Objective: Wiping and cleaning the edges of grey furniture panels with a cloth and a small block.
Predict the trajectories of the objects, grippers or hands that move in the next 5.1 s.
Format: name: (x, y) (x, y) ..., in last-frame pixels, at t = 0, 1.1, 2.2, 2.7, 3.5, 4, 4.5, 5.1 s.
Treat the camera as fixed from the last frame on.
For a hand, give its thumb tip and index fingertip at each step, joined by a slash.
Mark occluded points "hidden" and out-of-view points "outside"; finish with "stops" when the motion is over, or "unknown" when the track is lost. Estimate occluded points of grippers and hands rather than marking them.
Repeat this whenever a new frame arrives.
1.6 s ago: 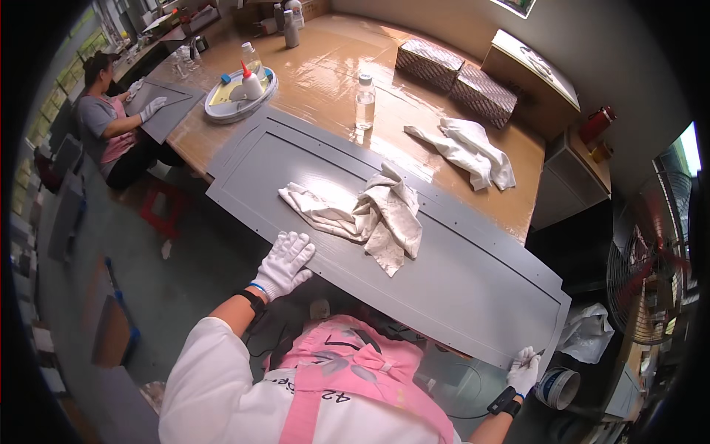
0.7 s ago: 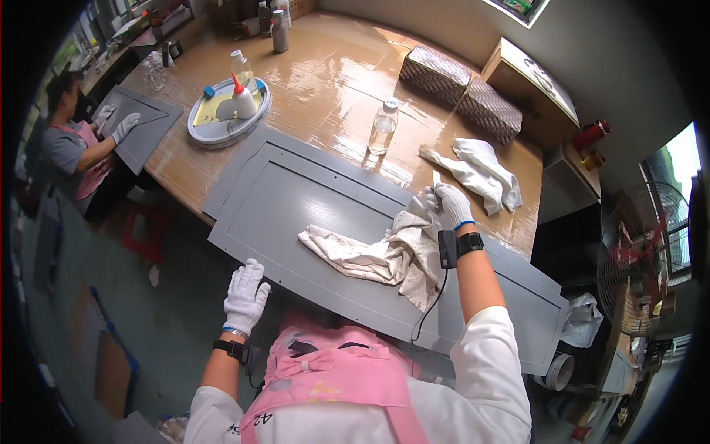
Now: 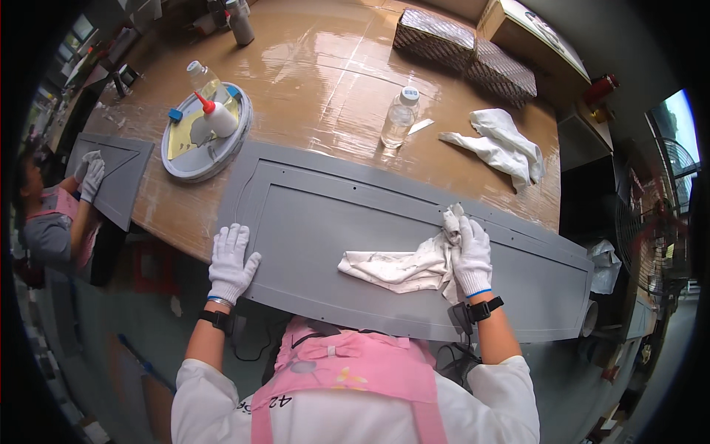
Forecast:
stained off-white cloth: (422, 264) (333, 238) (358, 246) (429, 261) (430, 275) stops
left hand: (256, 257)/(244, 228) (264, 261)/(254, 227) (265, 261)/(255, 227) (266, 246)/(258, 217) (322, 188)/(312, 188) stops
right hand: (453, 244)/(465, 218) (333, 214)/(329, 202) (349, 208)/(349, 201) (448, 241)/(447, 233) (461, 270)/(470, 248) stops

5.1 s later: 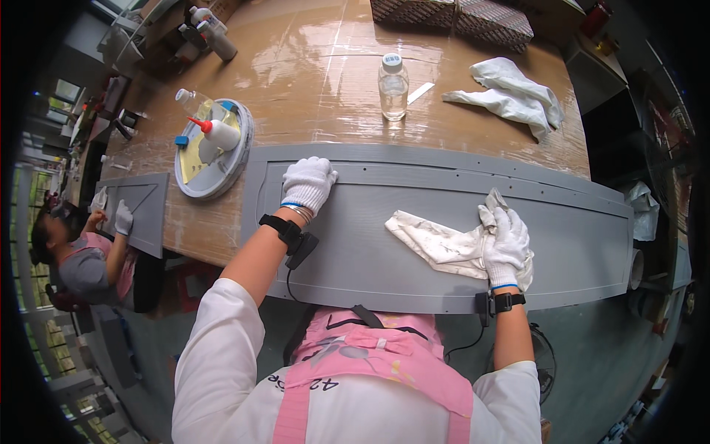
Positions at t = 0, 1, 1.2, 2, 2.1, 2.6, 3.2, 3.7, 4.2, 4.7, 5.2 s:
stained off-white cloth: (465, 244) (465, 245) (465, 245) (393, 231) (345, 231) (296, 254) (383, 289) (370, 259) (375, 253) (375, 252) (476, 271)
left hand: (334, 172)/(322, 174) (337, 170)/(327, 172) (366, 176)/(355, 176) (280, 288)/(268, 267) (280, 287)/(276, 268) (278, 285)/(280, 270) (264, 280)/(276, 276) (267, 290)/(271, 283) (267, 288)/(269, 280) (258, 273)/(268, 272) (272, 217)/(299, 227)
right hand: (494, 233)/(499, 209) (494, 233)/(499, 210) (494, 233)/(499, 210) (385, 201)/(399, 166) (332, 203)/(325, 165) (295, 204)/(285, 182) (392, 268)/(368, 254) (369, 270)/(354, 248) (371, 265)/(361, 243) (373, 260)/(364, 237) (475, 277)/(487, 252)

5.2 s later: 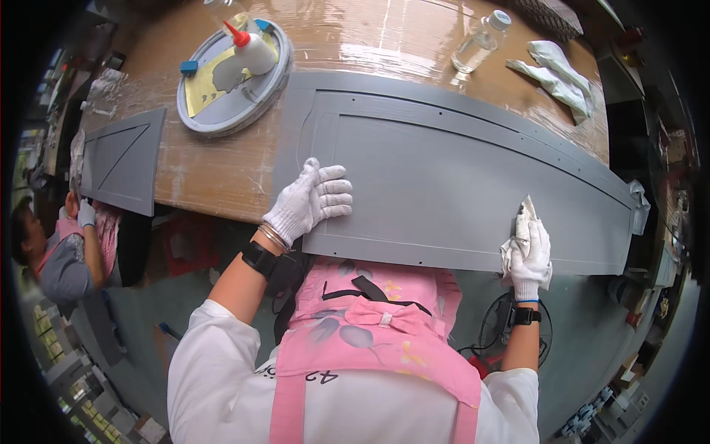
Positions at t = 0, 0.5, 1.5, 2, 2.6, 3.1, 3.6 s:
stained off-white cloth: (519, 239) (512, 252) (597, 244) (597, 240) (597, 236) (590, 298) (577, 351)
left hand: (311, 158)/(339, 173) (315, 160)/(324, 165) (455, 212)/(463, 184) (473, 206)/(482, 173) (472, 202)/(484, 170) (470, 232)/(470, 202) (470, 262)/(461, 232)
right hand: (517, 245)/(532, 222) (470, 251)/(477, 239) (589, 247)/(603, 234) (588, 244)/(601, 234) (588, 241)/(600, 230) (609, 297)/(613, 288) (592, 348)/(595, 341)

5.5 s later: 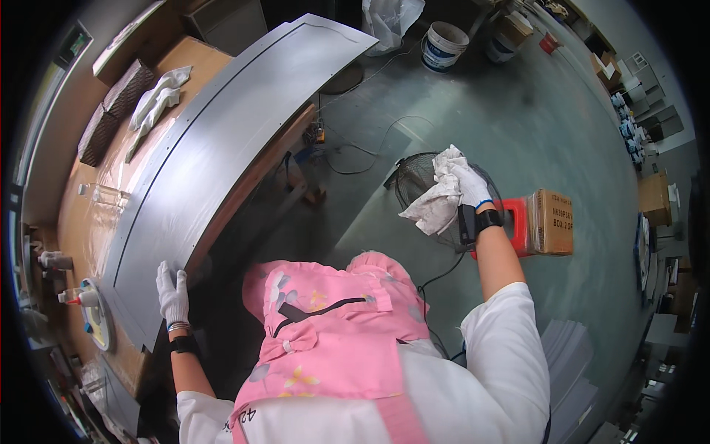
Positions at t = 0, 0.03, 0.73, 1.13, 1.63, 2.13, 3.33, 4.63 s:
stained off-white cloth: (437, 195) (437, 194) (420, 164) (400, 123) (309, 156) (417, 97) (382, 53) (319, 82)
left hand: (179, 270)/(163, 259) (180, 271)/(164, 260) (223, 249)/(205, 227) (249, 251)/(224, 218) (250, 243)/(221, 209) unknown
right hand: (449, 165)/(445, 157) (448, 165)/(445, 157) (445, 146)/(441, 140) (418, 107)/(417, 97) (279, 178)/(269, 163) (415, 82)/(418, 78) (371, 47)/(377, 37) (298, 97)/(297, 89)

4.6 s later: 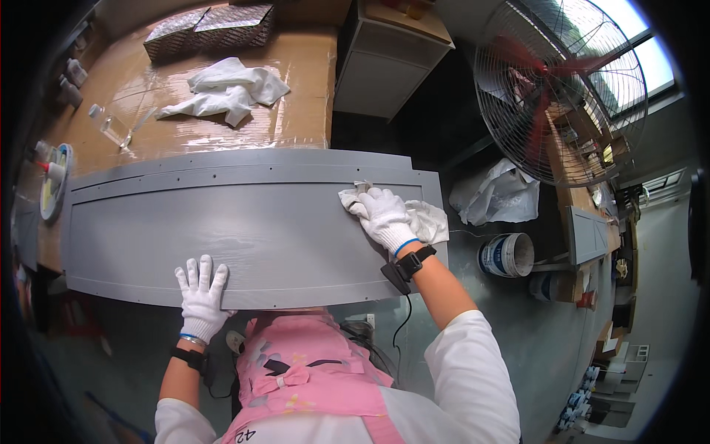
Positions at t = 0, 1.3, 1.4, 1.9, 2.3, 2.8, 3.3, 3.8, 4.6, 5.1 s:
stained off-white cloth: (399, 213) (403, 238) (399, 232) (400, 238) (425, 256) (421, 262) (422, 261) (428, 265) (427, 219) (403, 226)
clear plastic bottle with white cap: (110, 125) (121, 130) (119, 132) (145, 133) (297, 172) (355, 182) (362, 177) (223, 118) (145, 121) (145, 121)
left hand: (232, 312)/(223, 267) (129, 125)/(113, 122) (127, 128)/(114, 120) (154, 140)/(153, 112) (299, 200)/(300, 150) (343, 191)/(356, 167) (351, 181)/(367, 157) (232, 137)/(217, 101) (133, 235)/(117, 217) (131, 253)/(117, 235)
right hand: (369, 211)/(375, 201) (365, 250)/(387, 217) (362, 247)/(384, 218) (370, 237)/(379, 217) (442, 229)/(448, 228) (432, 241)/(441, 232) (432, 240)/(442, 231) (439, 241)/(445, 235) (406, 193)/(415, 184) (371, 199)/(380, 187)

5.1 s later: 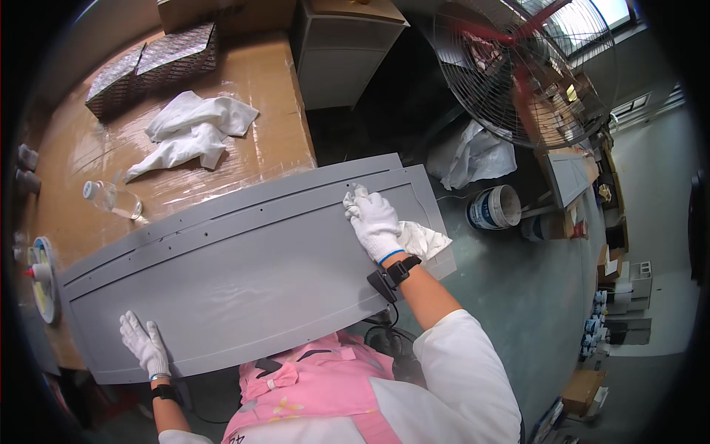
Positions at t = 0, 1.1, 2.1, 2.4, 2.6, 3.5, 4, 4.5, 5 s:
stained off-white cloth: (402, 231) (419, 222) (410, 231) (428, 214) (383, 239) (335, 215) (269, 225) (429, 212) (431, 219)
right hand: (366, 210)/(372, 196) (380, 203)/(386, 191) (358, 220)/(369, 204) (396, 191)/(411, 187) (330, 226)/(337, 207) (274, 210)/(276, 194) (203, 234)/(207, 220) (371, 176)/(382, 171) (429, 194)/(437, 191)

